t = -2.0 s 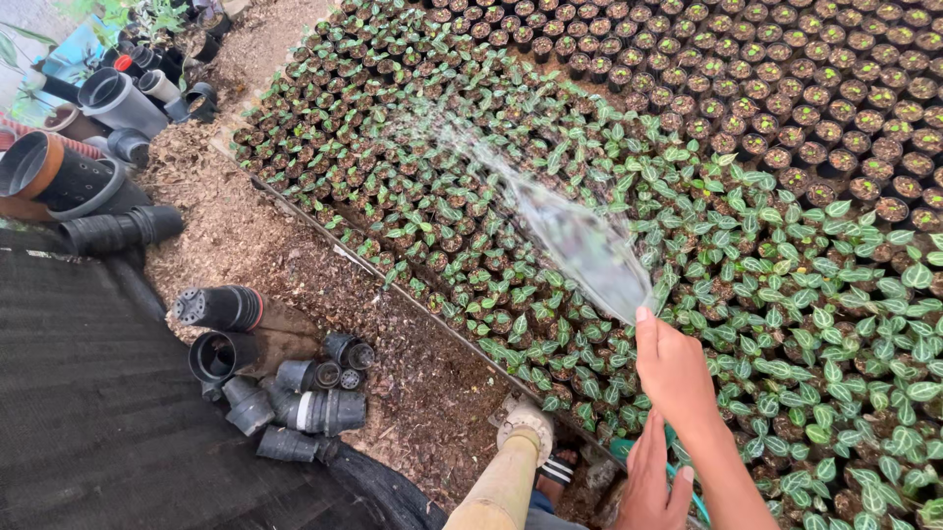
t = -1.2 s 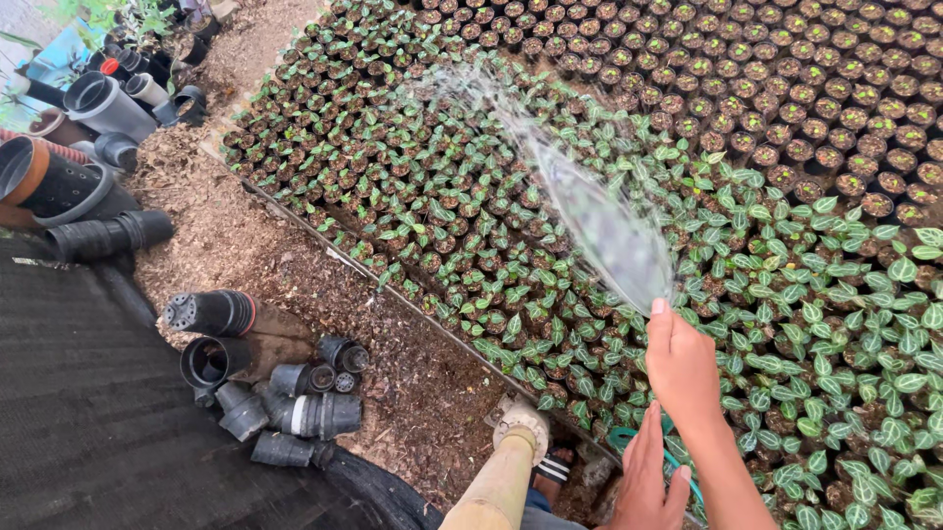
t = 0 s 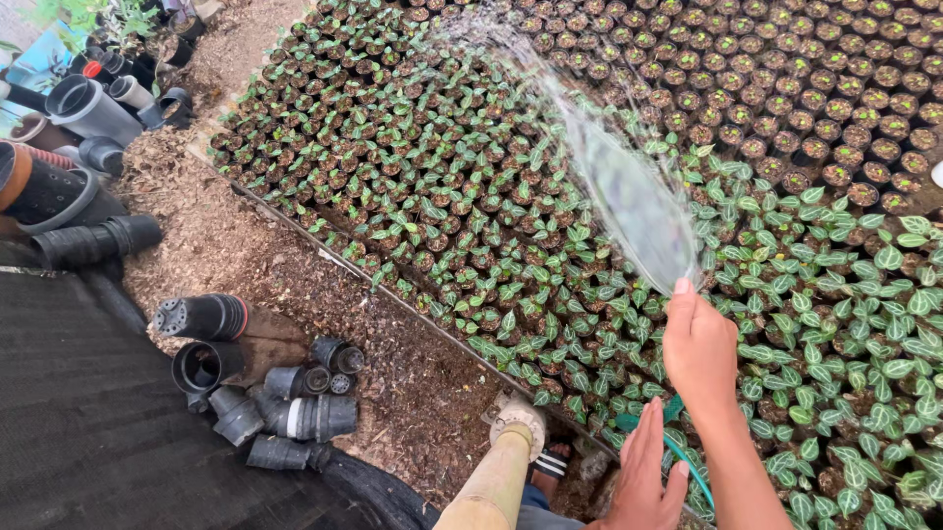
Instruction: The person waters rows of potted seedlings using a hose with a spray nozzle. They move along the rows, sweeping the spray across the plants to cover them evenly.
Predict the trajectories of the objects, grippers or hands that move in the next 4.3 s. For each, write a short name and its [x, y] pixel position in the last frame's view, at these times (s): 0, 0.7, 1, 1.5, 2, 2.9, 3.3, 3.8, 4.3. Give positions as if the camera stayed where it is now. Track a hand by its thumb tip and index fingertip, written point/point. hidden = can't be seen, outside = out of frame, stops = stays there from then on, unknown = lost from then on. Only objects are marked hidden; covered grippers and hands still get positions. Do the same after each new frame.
green garden hose: [673, 409] [698, 428] [703, 437] [705, 451] [710, 468] [717, 475] [725, 480] [730, 482] [737, 490]
left hand: [682, 466]/[652, 406] [689, 473]/[677, 423] [697, 480]/[685, 426] [708, 496]/[698, 432] [710, 503]/[709, 444] [710, 508]/[717, 456] [717, 518]/[726, 455] [721, 520]/[725, 459] [719, 518]/[729, 469]
right hand: [684, 285]/[676, 320] [713, 303]/[702, 338] [715, 317]/[700, 350] [720, 335]/[705, 369] [733, 352]/[714, 389] [746, 359]/[725, 397] [755, 362]/[733, 399] [766, 365]/[742, 406] [773, 365]/[750, 407]

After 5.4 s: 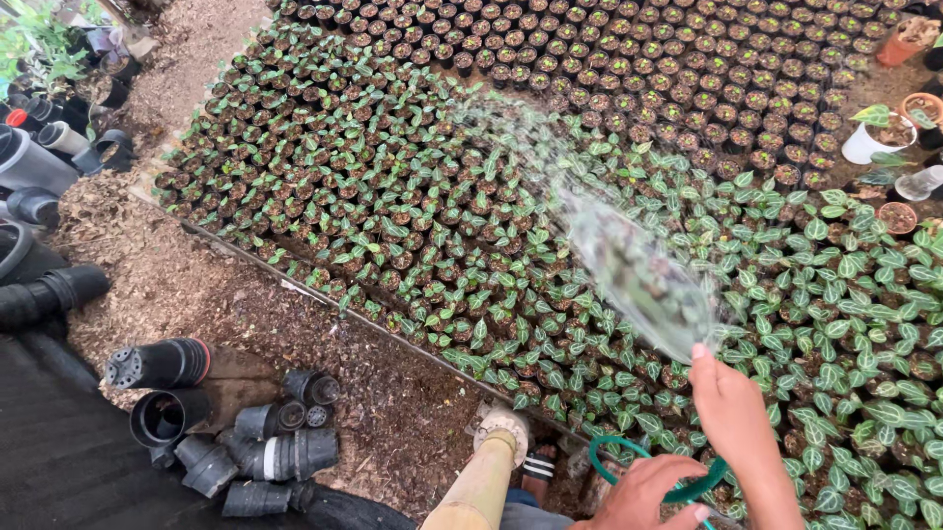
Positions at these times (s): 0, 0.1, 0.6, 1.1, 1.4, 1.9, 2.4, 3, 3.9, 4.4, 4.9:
green garden hose: [707, 483] [704, 489] [703, 491] [692, 498] [661, 501] [579, 466] [579, 464] [670, 479] outside outside outside
left hand: [700, 511]/[700, 472] [703, 513]/[699, 469] [698, 511]/[696, 473] [683, 494]/[659, 499] [630, 460]/[626, 432] [619, 465]/[598, 423] [632, 470]/[595, 429] [670, 491]/[672, 453] [703, 473]/[699, 468] [646, 414]/[642, 404] [594, 399]/[588, 394]
right hand: [701, 351]/[697, 384] [689, 357]/[689, 389] [662, 364]/[670, 401] [632, 371]/[651, 408] [589, 369]/[610, 403] [538, 360]/[558, 391] [536, 364]/[555, 393] [636, 350]/[641, 388] [734, 384]/[730, 416] [704, 450]/[705, 483] [708, 436]/[707, 469]

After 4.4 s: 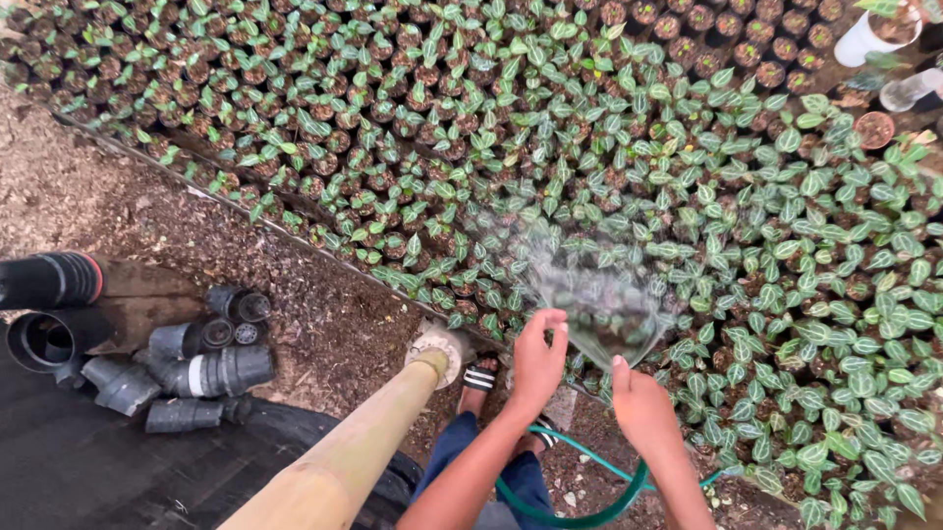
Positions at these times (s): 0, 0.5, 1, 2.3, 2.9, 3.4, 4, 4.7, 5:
green garden hose: [626, 498] [612, 468] [501, 427] [543, 369] [548, 381] [547, 368] [593, 509] [645, 467] [644, 436]
left hand: [562, 325]/[561, 316] [521, 311]/[517, 306] [503, 237]/[503, 236] [482, 185]/[480, 188] [485, 187]/[484, 192] [482, 197]/[470, 195] [631, 473]/[633, 462] [641, 488]/[643, 467] [649, 449]/[651, 435]
right hand: [620, 359]/[621, 391] [627, 346]/[625, 377] [635, 352]/[628, 381] [723, 415]/[704, 460] [728, 444]/[711, 488] [701, 438]/[672, 470] [705, 454]/[668, 476] [739, 399]/[700, 422] [725, 364]/[690, 393]

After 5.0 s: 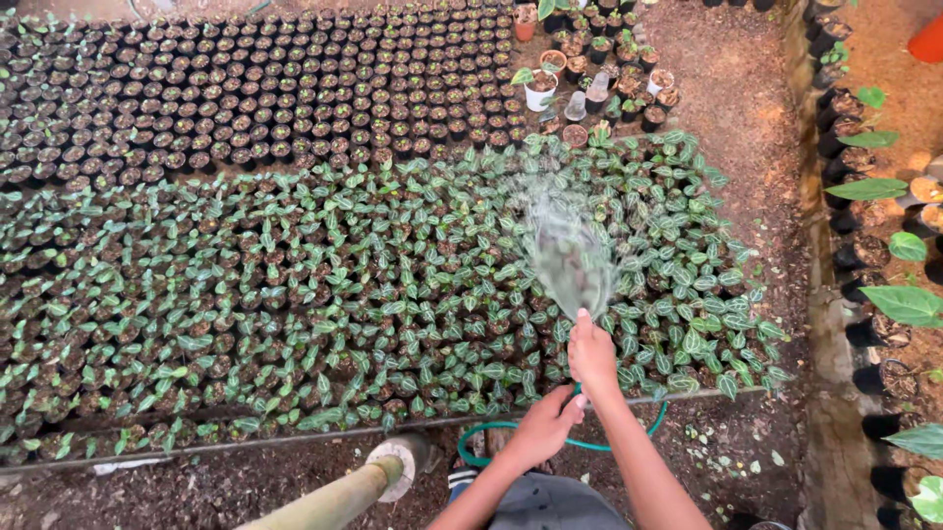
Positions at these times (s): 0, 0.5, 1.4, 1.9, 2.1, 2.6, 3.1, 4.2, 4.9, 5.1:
green garden hose: [573, 396] [555, 402] [550, 394] [552, 386] [551, 386] [555, 386] [554, 386] [529, 421] [560, 449] [561, 453]
left hand: [580, 401]/[578, 394] [552, 388]/[562, 397] [553, 395]/[548, 418] [555, 391]/[550, 414] [556, 389]/[550, 410] [558, 387]/[554, 406] [557, 388]/[554, 411] [522, 398]/[535, 411] [507, 408]/[513, 402] [504, 404]/[509, 398]
right hand: [584, 310]/[579, 344] [568, 308]/[560, 339] [565, 311]/[560, 348] [559, 306]/[554, 340] [559, 305]/[553, 339] [559, 304]/[557, 341] [553, 305]/[556, 340] [532, 318]/[525, 346] [501, 342]/[494, 369] [505, 339]/[496, 364]

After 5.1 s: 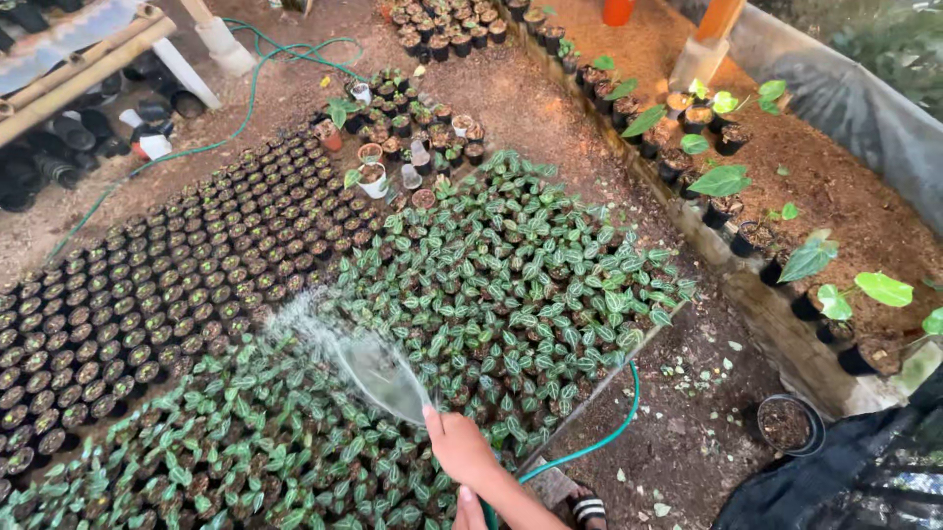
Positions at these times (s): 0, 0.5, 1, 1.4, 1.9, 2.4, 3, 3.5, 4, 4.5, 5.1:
green garden hose: [538, 473] [482, 512] [557, 472] [558, 470] [628, 428] [642, 425] [522, 490] outside [520, 495] [553, 483] outside
left hand: [467, 465]/[471, 456] [455, 481]/[461, 471] [503, 467]/[513, 472] [481, 473]/[490, 469] [451, 428]/[470, 422] [464, 411]/[479, 404] [454, 515]/[465, 497] outside [422, 521]/[439, 523] [472, 521]/[483, 523] outside
right hand: [429, 407]/[437, 434] [423, 398]/[431, 427] [419, 400]/[422, 434] [411, 410]/[413, 443] [426, 389]/[434, 418] [436, 400]/[440, 423] [413, 446]/[421, 481] [417, 453]/[423, 487] [395, 454]/[393, 478] [437, 449]/[434, 469] [545, 440]/[541, 473]

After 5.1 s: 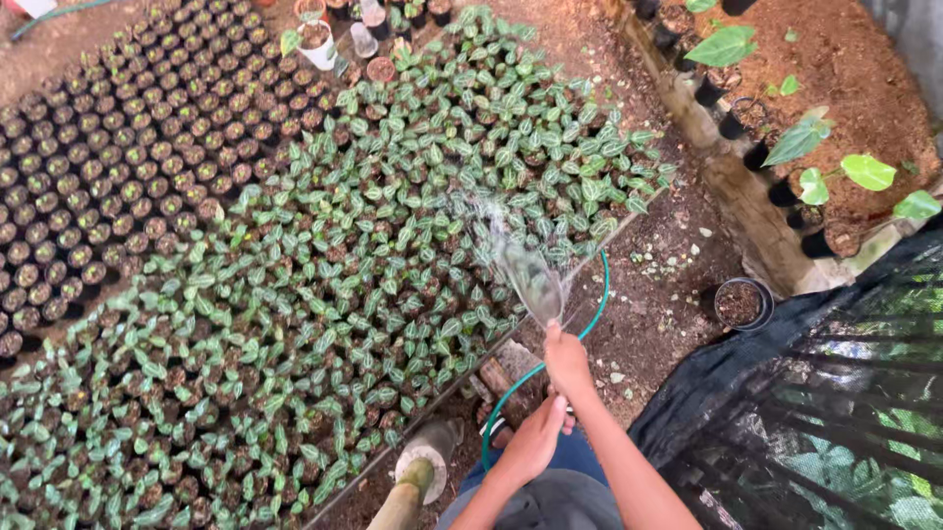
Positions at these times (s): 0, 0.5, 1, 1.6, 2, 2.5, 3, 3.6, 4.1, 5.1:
green garden hose: [564, 405] [567, 381] [621, 372] [652, 383] [701, 370] [732, 334] [745, 293] [751, 278] [738, 279] [734, 277]
left hand: [557, 402]/[568, 408] [563, 392]/[569, 394] [609, 422]/[603, 405] [633, 424]/[631, 404] [697, 400]/[676, 394] [738, 353]/[726, 344] [761, 301]/[745, 299] [768, 287]/[750, 292] [755, 288]/[739, 290] [747, 288]/[728, 295]
right hand: [553, 323]/[548, 352] [567, 298]/[564, 329] [606, 265]/[607, 297] [657, 282]/[660, 315] [721, 279]/[718, 308] [733, 244]/[731, 272] [728, 224]/[730, 249] [719, 215]/[728, 238] [713, 211]/[717, 235] [713, 207]/[714, 232]

